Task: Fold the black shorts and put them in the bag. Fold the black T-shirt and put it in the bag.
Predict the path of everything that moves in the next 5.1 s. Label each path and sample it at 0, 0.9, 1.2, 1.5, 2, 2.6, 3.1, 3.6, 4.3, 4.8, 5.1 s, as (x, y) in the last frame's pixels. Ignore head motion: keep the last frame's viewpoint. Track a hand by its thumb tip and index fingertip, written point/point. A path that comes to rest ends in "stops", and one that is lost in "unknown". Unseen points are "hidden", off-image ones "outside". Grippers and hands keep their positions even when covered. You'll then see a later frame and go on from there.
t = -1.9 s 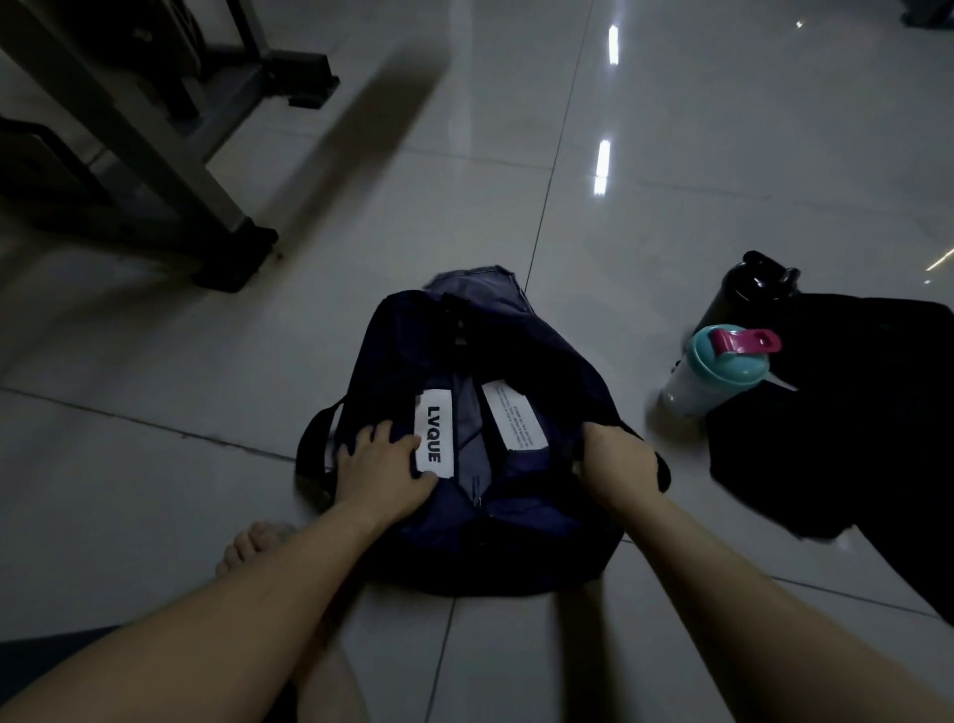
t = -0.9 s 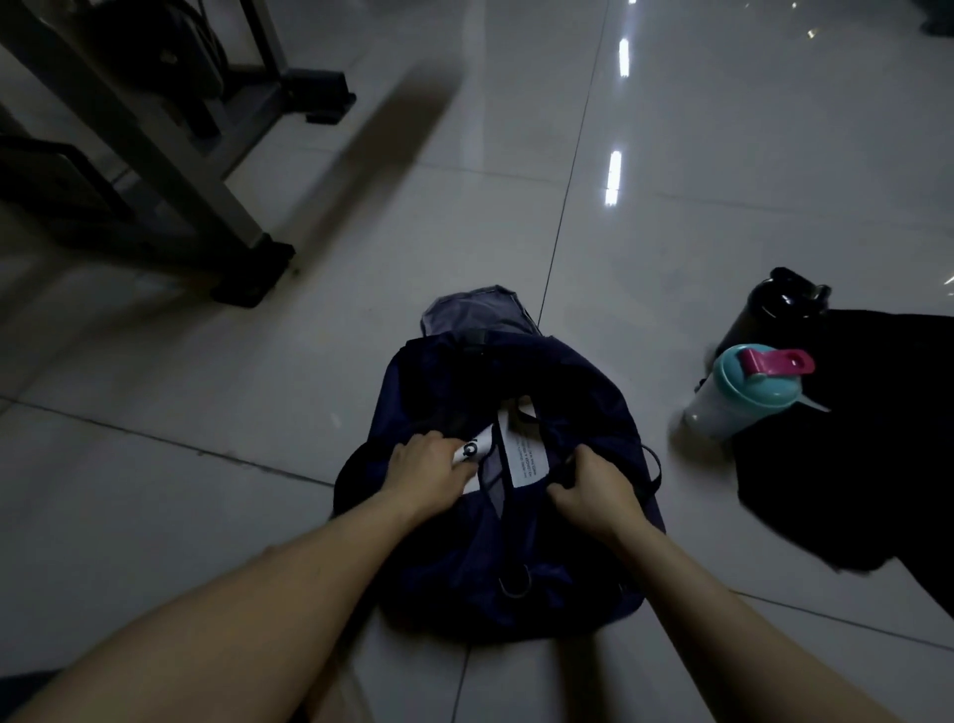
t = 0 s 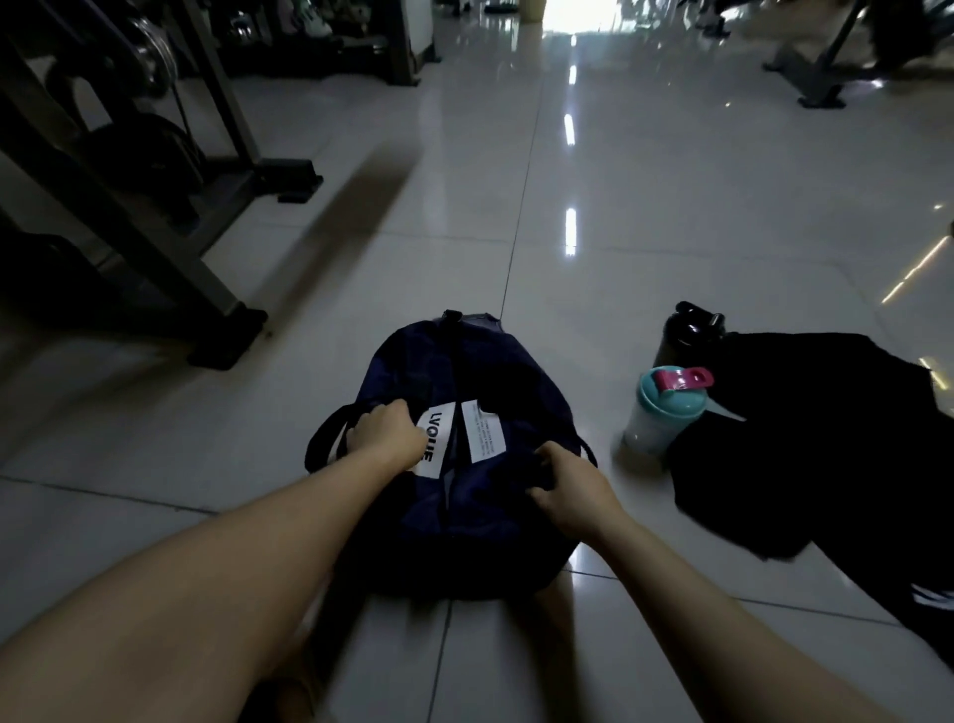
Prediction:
navy duffel bag: (459, 452) (599, 452) stops
black T-shirt with white sleeve stripes: (760, 484) (760, 484) (754, 498) (790, 505) outside outside outside outside outside outside outside
left hand: (416, 430)/(408, 420) (804, 523)/(786, 500) (733, 540)/(738, 523) (791, 471)/(793, 478) outside outside (869, 208)/(855, 222) outside outside outside outside
right hand: (530, 488)/(535, 460) (911, 563)/(904, 546) (876, 603)/(910, 549) (921, 610)/(918, 611) outside outside outside outside outside outside outside

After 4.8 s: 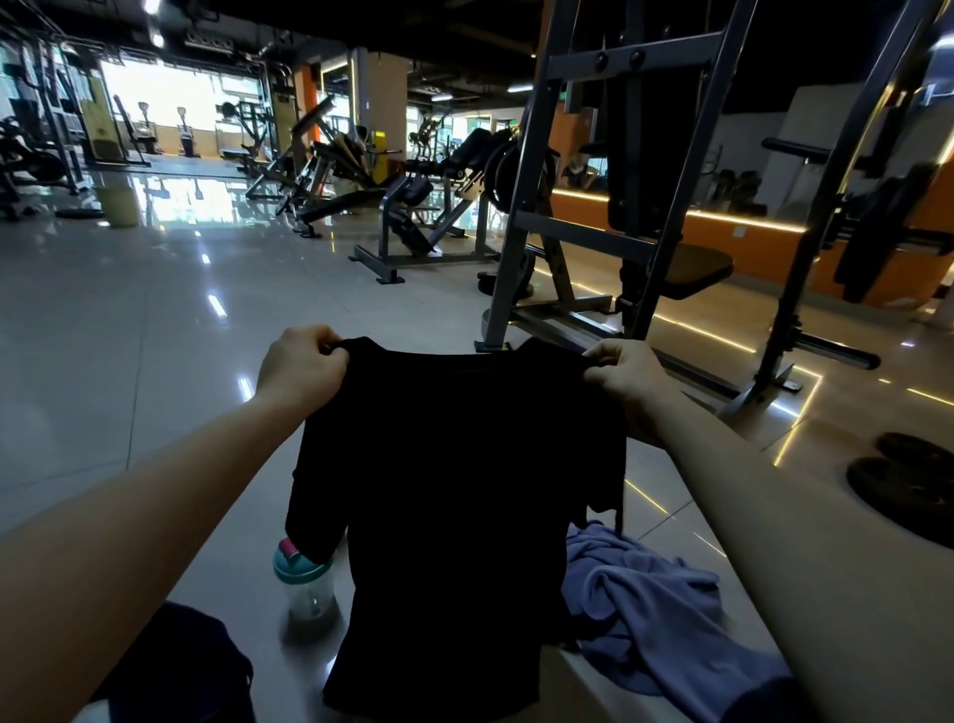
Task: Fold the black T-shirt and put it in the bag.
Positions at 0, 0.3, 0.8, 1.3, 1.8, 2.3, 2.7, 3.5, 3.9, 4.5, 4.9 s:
black T-shirt with white sleeve stripes: (455, 514) (453, 517) (447, 540) (469, 533) (510, 717) outside outside outside outside outside outside
left hand: (339, 350)/(347, 350) (339, 347)/(341, 349) (318, 333)/(330, 333) (305, 183)/(323, 191) (424, 492)/(419, 494) (420, 587)/(425, 588) (453, 602)/(451, 573) outside/(461, 695) (499, 714)/(465, 677) (436, 597)/(417, 587) (428, 571)/(425, 574)
right hand: (585, 376)/(575, 365) (587, 372)/(573, 372) (584, 361)/(577, 375) (877, 109)/(853, 108) (619, 568)/(633, 553) (612, 616)/(611, 616) (619, 607)/(608, 593) (667, 709)/(685, 712) (730, 646)/(729, 646) (575, 582)/(575, 582) (589, 560)/(586, 570)

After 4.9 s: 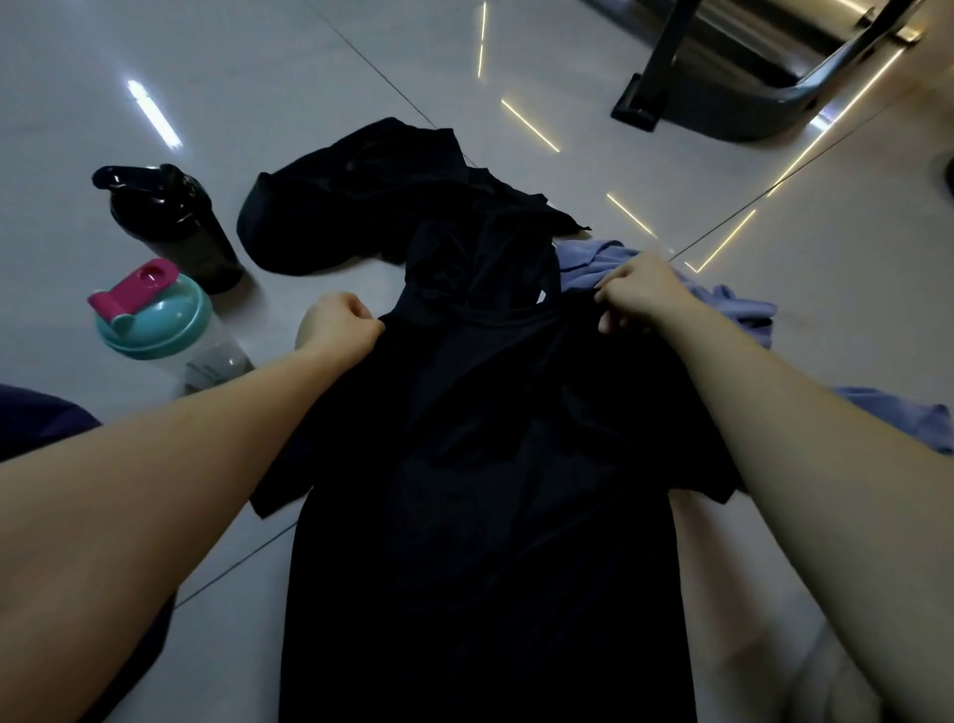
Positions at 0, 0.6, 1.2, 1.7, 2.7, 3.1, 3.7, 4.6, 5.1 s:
black T-shirt with white sleeve stripes: (484, 514) (490, 509) (499, 547) (506, 552) (517, 567) (508, 616) (508, 588) (511, 494) (509, 502)
left hand: (374, 325)/(369, 329) (392, 360)/(384, 333) (339, 551)/(298, 564) (377, 620)/(333, 605) outside outside (297, 707)/(274, 716) (281, 393)/(271, 375) (229, 325)/(235, 322)
right hand: (608, 300)/(602, 314) (604, 313)/(592, 290) (636, 571)/(659, 577) (678, 623)/(692, 623) outside (627, 686)/(632, 681) (492, 642)/(478, 562) (409, 476)/(407, 431) (394, 445)/(383, 392)

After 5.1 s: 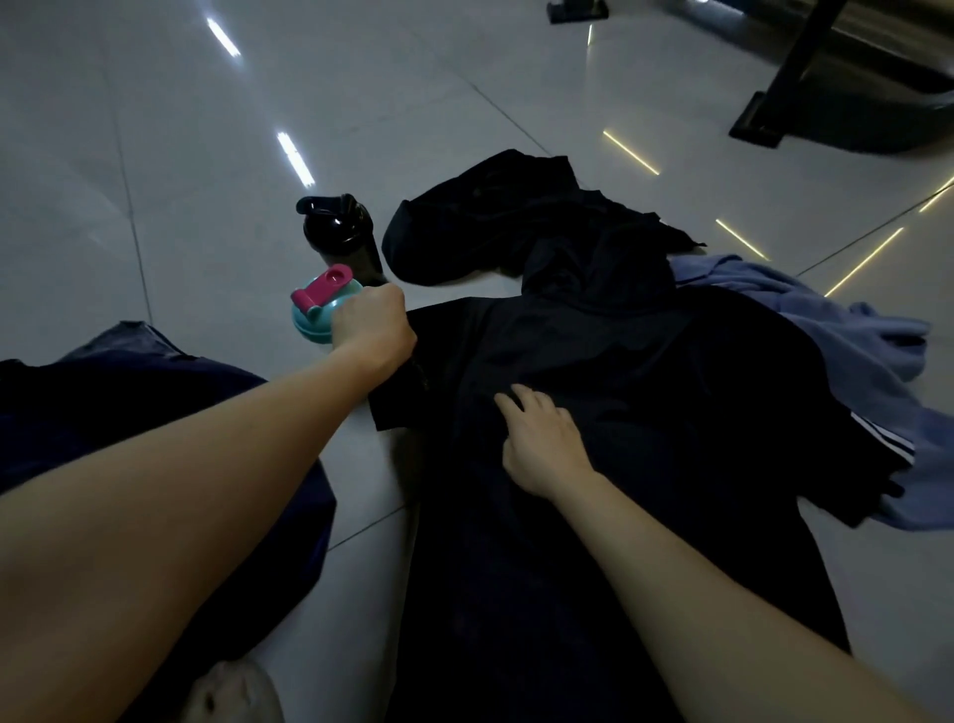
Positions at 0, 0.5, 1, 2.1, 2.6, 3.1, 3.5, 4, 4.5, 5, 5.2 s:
black T-shirt with white sleeve stripes: (619, 499) (617, 500) (622, 504) (641, 590) (651, 616) (664, 612) (662, 609) (666, 619) (670, 642) (649, 657) (653, 648)
left hand: (385, 320)/(389, 318) (466, 321)/(463, 314) (488, 399)/(475, 409) (486, 650)/(452, 653) outside outside outside outside outside outside outside
right hand: (511, 434)/(502, 386) (518, 362)/(507, 371) (583, 391)/(569, 374) (569, 516)/(557, 526) (490, 646)/(511, 672) (556, 697)/(550, 695) (573, 679)/(570, 709) (554, 712)/(551, 704) (459, 715)/(464, 686) outside/(419, 717) (430, 691)/(433, 721)

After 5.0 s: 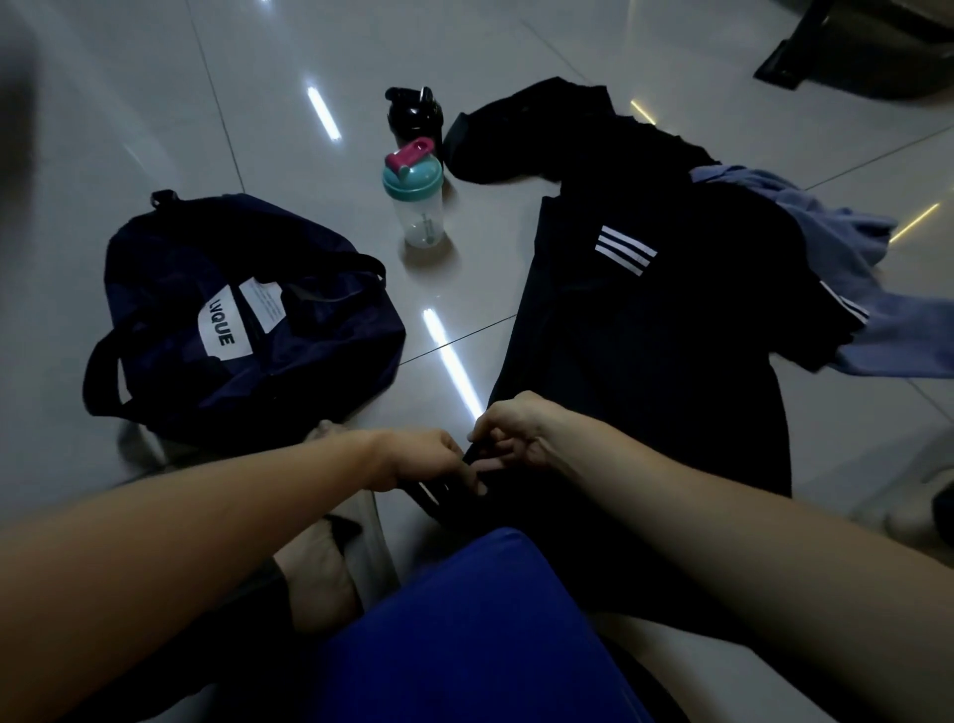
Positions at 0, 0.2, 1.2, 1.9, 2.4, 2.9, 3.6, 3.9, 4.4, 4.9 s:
black T-shirt with white sleeve stripes: (648, 388) (651, 387) (647, 399) (641, 394) (641, 399) (644, 399) (639, 365) (640, 376) (640, 349) (642, 342)
left hand: (480, 492)/(476, 496) (442, 479)/(445, 495) (475, 533)/(479, 523) (476, 485)/(471, 496) (498, 471)/(481, 480) (519, 373)/(512, 374) (529, 340)/(514, 333) (538, 340)/(520, 331) (554, 213)/(555, 193) (547, 191)/(542, 190)
right hand: (475, 442)/(482, 434) (489, 423)/(490, 441) (559, 480)/(543, 481) (547, 490)/(534, 484) (548, 528)/(563, 531) (580, 346)/(592, 342) (619, 211)/(617, 209) (631, 216)/(623, 213) (645, 232)/(645, 240) (645, 225)/(648, 237)

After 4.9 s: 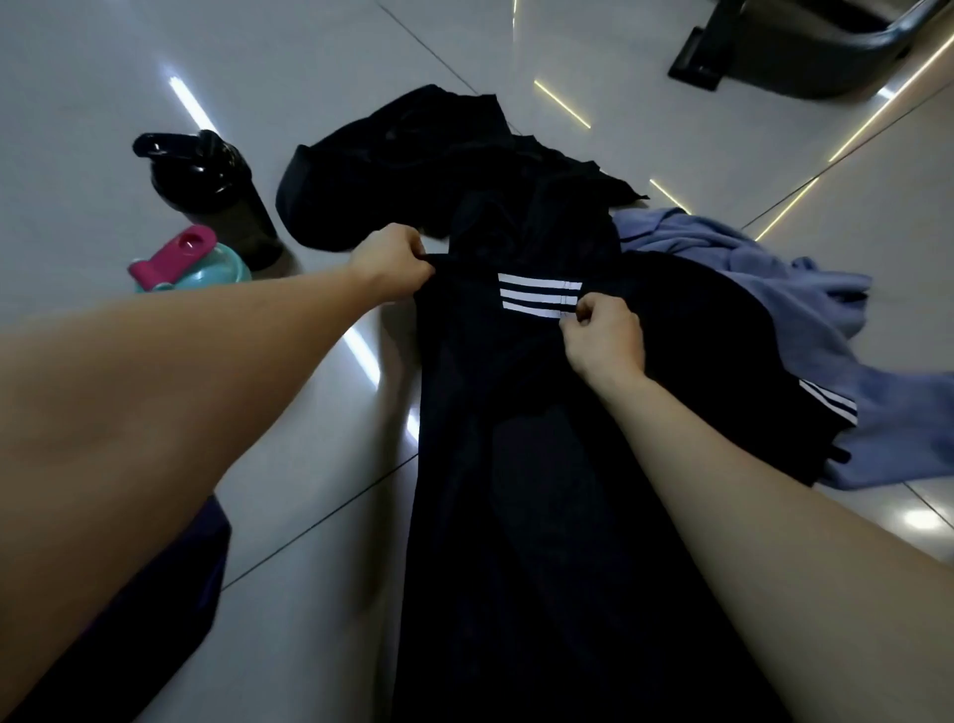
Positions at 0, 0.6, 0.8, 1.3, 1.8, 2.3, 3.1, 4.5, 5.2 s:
black T-shirt with white sleeve stripes: (581, 477) (583, 480) (577, 506) (584, 547) (578, 574) (570, 565) (569, 568) (554, 558) (542, 597)
left hand: (427, 265)/(421, 263) (444, 310)/(430, 265) (449, 411)/(422, 401) (418, 643)/(396, 630) outside outside outside (398, 716)/(375, 690) (467, 691)/(436, 669)
right hand: (567, 309)/(572, 328) (550, 326)/(555, 304) (567, 392)/(565, 377) (549, 504)/(529, 467) (442, 516)/(423, 462) (440, 491)/(446, 430) (469, 483)/(475, 440) (707, 580)/(729, 580) outside

